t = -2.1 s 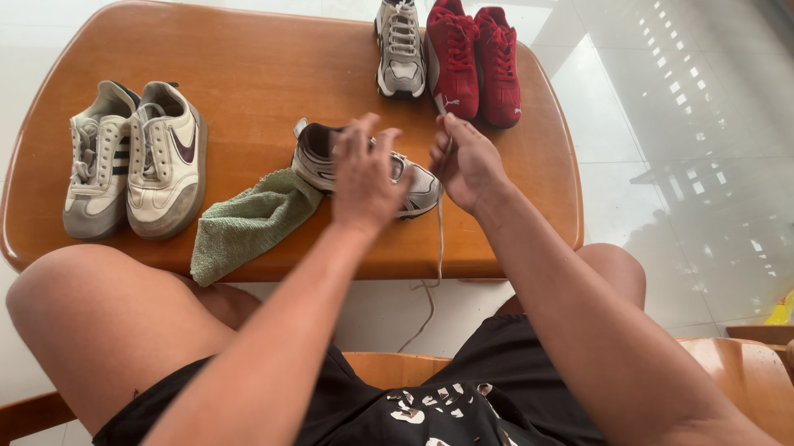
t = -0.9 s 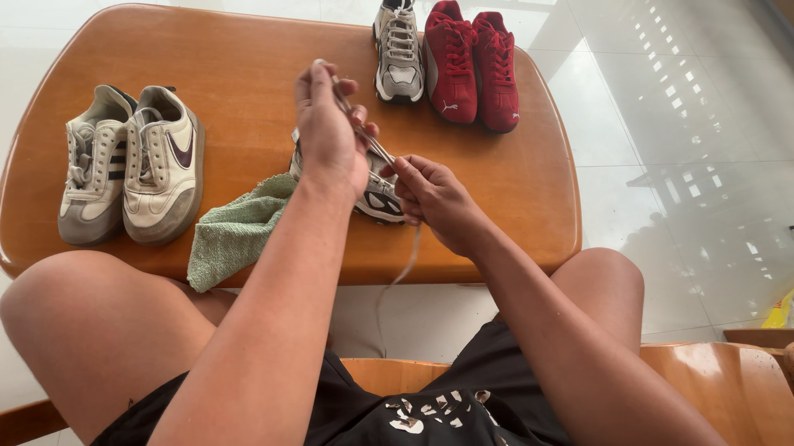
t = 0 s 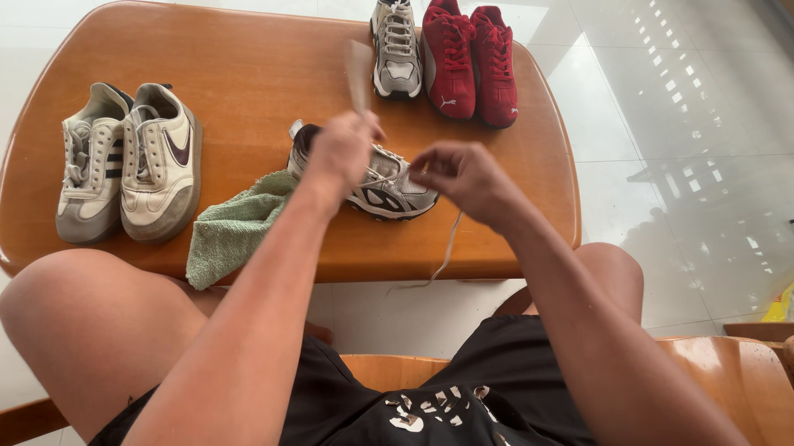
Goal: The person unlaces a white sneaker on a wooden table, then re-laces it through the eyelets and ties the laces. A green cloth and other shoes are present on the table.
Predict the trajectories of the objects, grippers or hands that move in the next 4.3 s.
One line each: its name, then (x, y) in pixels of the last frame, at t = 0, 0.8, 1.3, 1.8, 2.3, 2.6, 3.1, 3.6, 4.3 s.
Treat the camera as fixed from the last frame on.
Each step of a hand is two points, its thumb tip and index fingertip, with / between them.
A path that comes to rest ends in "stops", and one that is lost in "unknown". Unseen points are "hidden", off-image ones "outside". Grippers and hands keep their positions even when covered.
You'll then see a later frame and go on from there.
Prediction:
white shoelace: (366, 118) (406, 171) (396, 166) (372, 121) (341, 166) (323, 163) (385, 133) (389, 118) (369, 149)
left hand: (366, 114)/(378, 138) (403, 169)/(395, 194) (403, 182)/(386, 142) (350, 112)/(366, 144) (251, 76)/(279, 96) (298, 69)/(318, 99) (381, 105)/(392, 135) (394, 110)/(408, 122) (322, 74)/(338, 107)
right hand: (408, 176)/(405, 169) (405, 176)/(417, 189) (399, 166)/(406, 170) (426, 124)/(426, 126) (406, 197)/(404, 206) (423, 172)/(425, 183) (410, 129)/(402, 120) (412, 112)/(398, 110) (382, 165)/(379, 188)

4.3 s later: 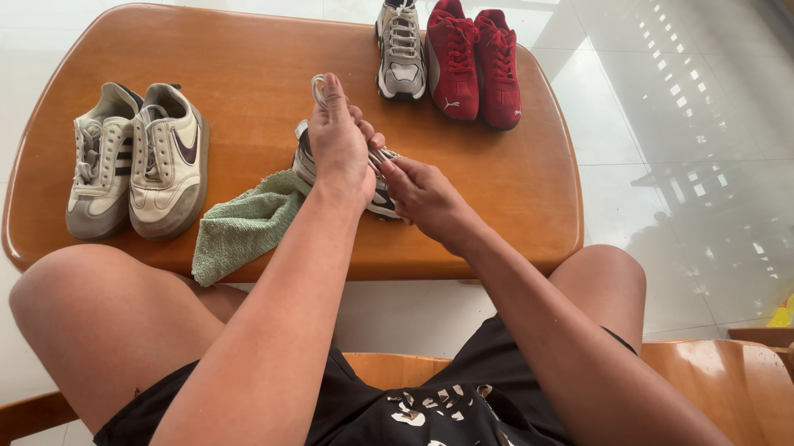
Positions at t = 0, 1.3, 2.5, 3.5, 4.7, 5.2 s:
white and grey chunky sneaker: (377, 181) (362, 178) (370, 181) (362, 180) stops
white shoelace: (372, 149) (350, 151) (362, 162) (352, 169) (332, 161) (334, 163)
left hand: (327, 74)/(342, 107) (335, 135)/(340, 131) (349, 162)/(358, 153) (348, 177)/(344, 160) (334, 157)/(303, 124) (332, 159)/(323, 147)
right hand: (385, 164)/(382, 187) (379, 169)/(379, 157) (383, 173)/(381, 163) (369, 212)/(376, 180) (368, 207)/(380, 171) (375, 210)/(378, 172)

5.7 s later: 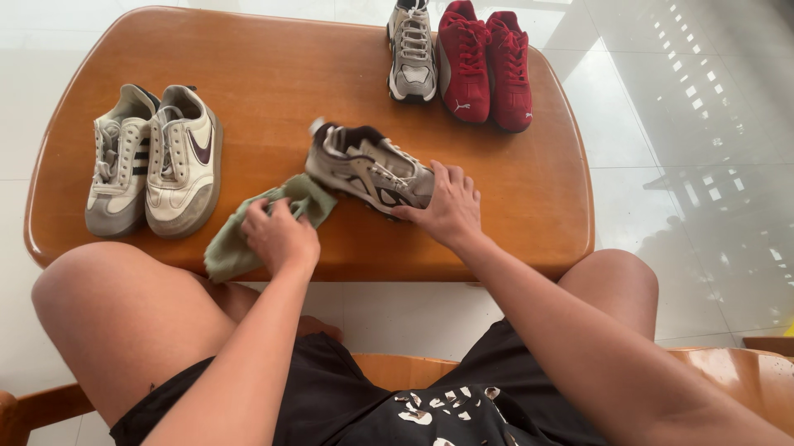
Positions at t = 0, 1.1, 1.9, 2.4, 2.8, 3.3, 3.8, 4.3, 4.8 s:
white and grey chunky sneaker: (371, 171) (334, 126) (261, 144) (251, 141) (244, 151) stops
green cloth: (263, 223) (299, 217) (382, 203) (392, 200) (407, 192) (301, 116) (433, 220) (406, 154) (317, 92)
white shoelace: (360, 159) (323, 112) (253, 116) (240, 114) (232, 117) stops
left hand: (303, 219)/(288, 203) (382, 159)/(320, 157) (282, 185)/(222, 159) (279, 192)/(224, 157) (384, 221)/(379, 187) (338, 147)/(313, 127) (417, 231)/(422, 220) (424, 196)/(423, 167) (357, 121)/(331, 101)
right hand: (394, 213)/(436, 162) (351, 177)/(387, 142) (371, 231)/(366, 208) (386, 228)/(378, 207) (393, 219)/(391, 195) (431, 204)/(431, 198) (475, 174)/(466, 174) (462, 183)/(456, 184) (431, 201)/(443, 184)

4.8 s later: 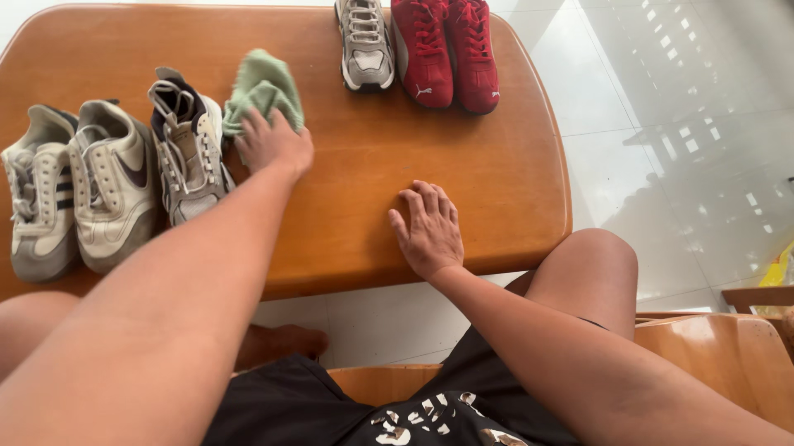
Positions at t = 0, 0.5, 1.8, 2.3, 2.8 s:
white and grey laced sneaker: (365, 40) (360, 45) (348, 201) (349, 195) (340, 199)
green cloth: (263, 94) (257, 125) stops
left hand: (305, 128)/(275, 107) (389, 90)/(358, 67) (365, 281)/(351, 253) (346, 226)/(323, 207) (374, 211)/(355, 179)
right hand: (393, 213)/(405, 192) (387, 215)/(402, 191) (403, 208)/(405, 199) (362, 237)/(377, 192) (373, 249)/(373, 214)

